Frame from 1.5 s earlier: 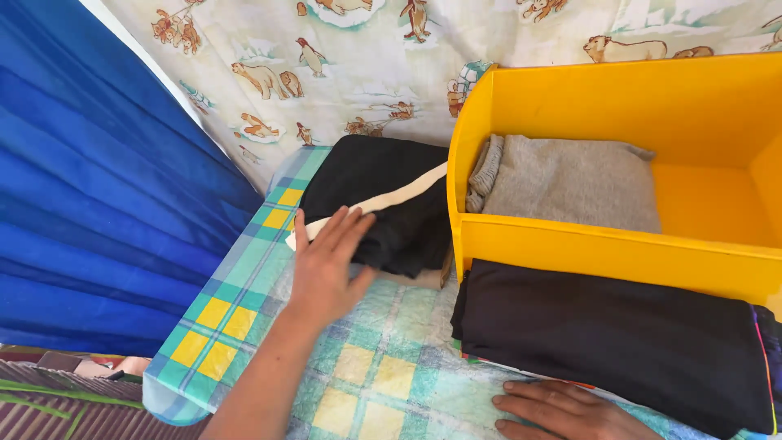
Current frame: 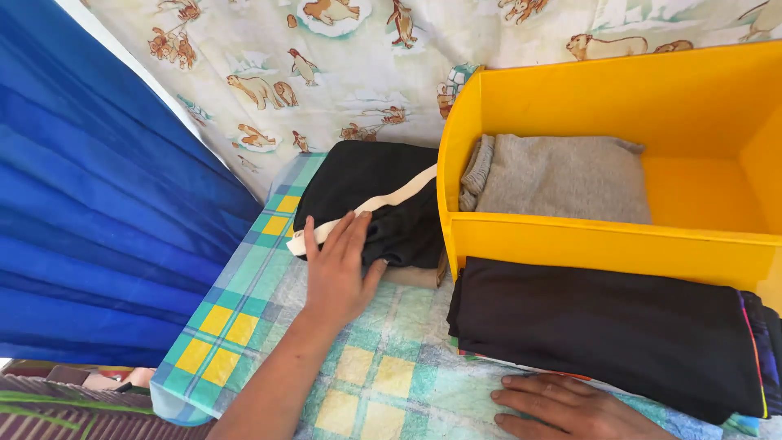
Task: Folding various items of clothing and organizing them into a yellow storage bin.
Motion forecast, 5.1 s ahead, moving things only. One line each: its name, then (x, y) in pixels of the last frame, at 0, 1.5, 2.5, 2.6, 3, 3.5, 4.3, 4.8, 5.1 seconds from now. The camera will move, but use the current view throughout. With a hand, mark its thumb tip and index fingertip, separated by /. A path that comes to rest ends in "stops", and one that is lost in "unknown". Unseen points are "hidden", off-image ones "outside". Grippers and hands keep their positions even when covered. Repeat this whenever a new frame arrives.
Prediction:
black garment with cream strap: (373, 202) (377, 172) (324, 90) (362, 86) outside (581, 34) (543, 151) (549, 161) (550, 168)
left hand: (383, 257)/(369, 217) (356, 198)/(358, 138) outside outside outside (506, 30)/outside (448, 213)/(491, 163) (469, 226)/(489, 198) (518, 178)/(532, 111)
right hand: outside/(493, 420) outside/(490, 416) (508, 121)/(482, 83) (546, 92)/(499, 59) outside outside (614, 238)/(577, 213) (594, 250)/(574, 203) (571, 144)/(568, 96)

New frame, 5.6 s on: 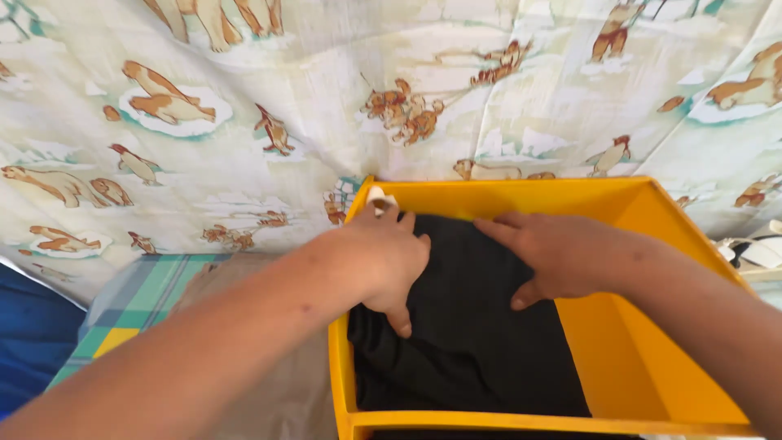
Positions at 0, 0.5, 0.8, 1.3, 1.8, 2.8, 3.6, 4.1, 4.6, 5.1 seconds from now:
black garment with cream strap: (464, 315) (477, 323) (475, 322) (479, 322) (474, 318) (448, 315) stops
folded beige garment: (287, 385) (287, 385) (287, 385) (287, 385) (287, 385) (287, 385) (287, 385) (219, 391) outside hidden
left hand: (411, 335)/(424, 238) (377, 368)/(429, 256) (401, 329)/(418, 227) (447, 333)/(463, 226) (447, 382)/(449, 255) outside/(259, 387) outside/(288, 399) (265, 421)/(298, 377) outside unknown
right hand: (516, 308)/(481, 222) (551, 378)/(483, 247) (553, 369)/(482, 242) (547, 357)/(489, 228) (518, 365)/(490, 237) (512, 390)/(476, 308) outside/(502, 412) outside/(496, 413) outside/(463, 392) unknown

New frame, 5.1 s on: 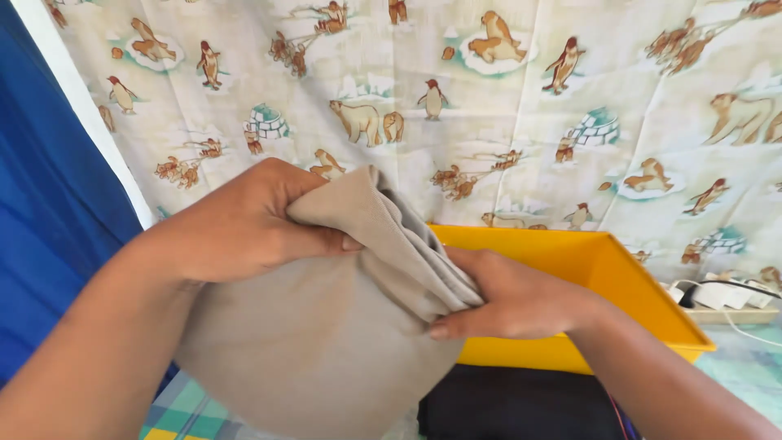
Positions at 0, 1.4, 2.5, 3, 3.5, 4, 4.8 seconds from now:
folded beige garment: (336, 312) (513, 215) (481, 284) (483, 300) stops
left hand: (351, 246)/(371, 241) (457, 212)/(464, 190) (467, 256)/(456, 244) (465, 258)/(443, 259) (461, 260)/(446, 253) (458, 263)/(443, 245) (466, 263)/(450, 233)

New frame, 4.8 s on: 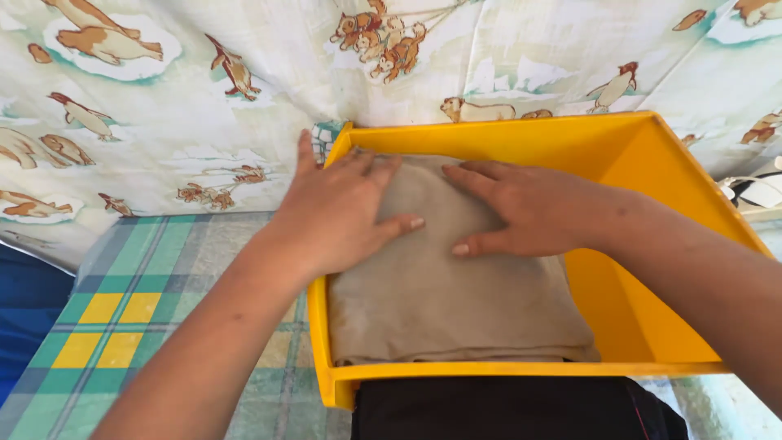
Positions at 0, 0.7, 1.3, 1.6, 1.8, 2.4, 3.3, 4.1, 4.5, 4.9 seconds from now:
folded beige garment: (452, 266) (442, 240) stops
left hand: (422, 220)/(394, 156) outside/(492, 377) outside outside outside outside/(372, 418) outside/(380, 409) outside/(410, 420) outside outside
right hand: (455, 250)/(447, 163) outside/(523, 347) outside/(478, 427) outside/(484, 426) outside/(482, 423) outside outside outside outside outside

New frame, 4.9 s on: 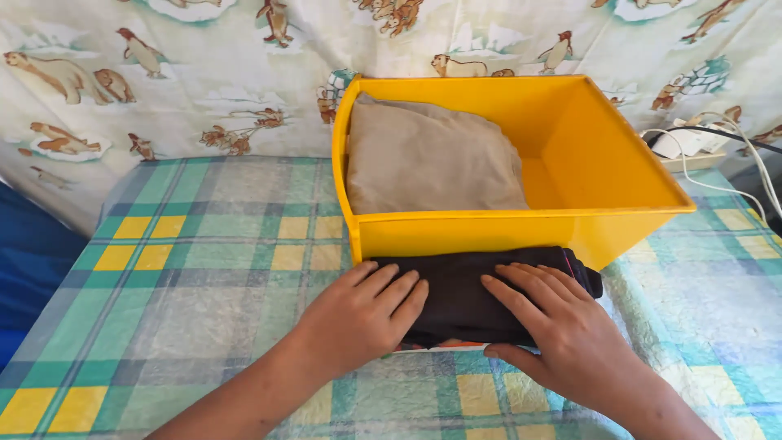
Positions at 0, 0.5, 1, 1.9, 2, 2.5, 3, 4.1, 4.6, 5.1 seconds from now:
dark garment with colorful trim: (479, 297) (491, 292) (625, 313) (663, 248) (656, 246) outside (567, 123) (552, 160) (552, 177) (550, 170)
left hand: (410, 301)/(424, 287) (434, 290)/(448, 273) (576, 385)/(635, 352) (608, 360)/(590, 299) (603, 340)/(589, 289) (654, 111)/(624, 107) (565, 183)/(551, 173) (519, 159)/(515, 164) (490, 129)/(487, 144) (495, 136)/(480, 140)
right hand: (483, 351)/(483, 279) (504, 349)/(503, 270) (602, 354)/(490, 236) (586, 247)/(583, 221) (593, 236)/(591, 206) outside (556, 131)/(548, 125) (521, 153)/(532, 151) (542, 154)/(530, 132) (551, 195)/(524, 142)

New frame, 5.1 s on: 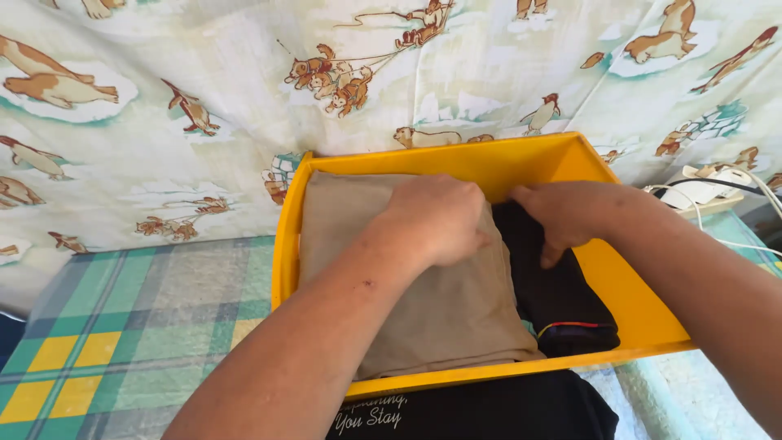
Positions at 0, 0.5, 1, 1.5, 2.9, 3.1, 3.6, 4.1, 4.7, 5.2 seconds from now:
dark garment with colorful trim: (550, 279) (544, 298) stops
black shirt with white lettering: (477, 409) (477, 409) (477, 409) (477, 409) (476, 427) (479, 427) outside outside outside (624, 387)
left hand: (477, 224)/(459, 226) (441, 222)/(420, 200) (425, 215)/(408, 193) (413, 187)/(393, 166) (411, 350)/(393, 306) (412, 350)/(393, 308) (413, 353)/(396, 301) (415, 352)/(398, 290) (415, 353)/(398, 288) (409, 358)/(391, 288)
right hand: (551, 272)/(513, 201) (554, 246)/(513, 190) (449, 298)/(432, 212) (458, 297)/(432, 212) outside/(397, 399) outside/(432, 413) outside/(433, 425) outside/(436, 394) outside outside/(625, 383)

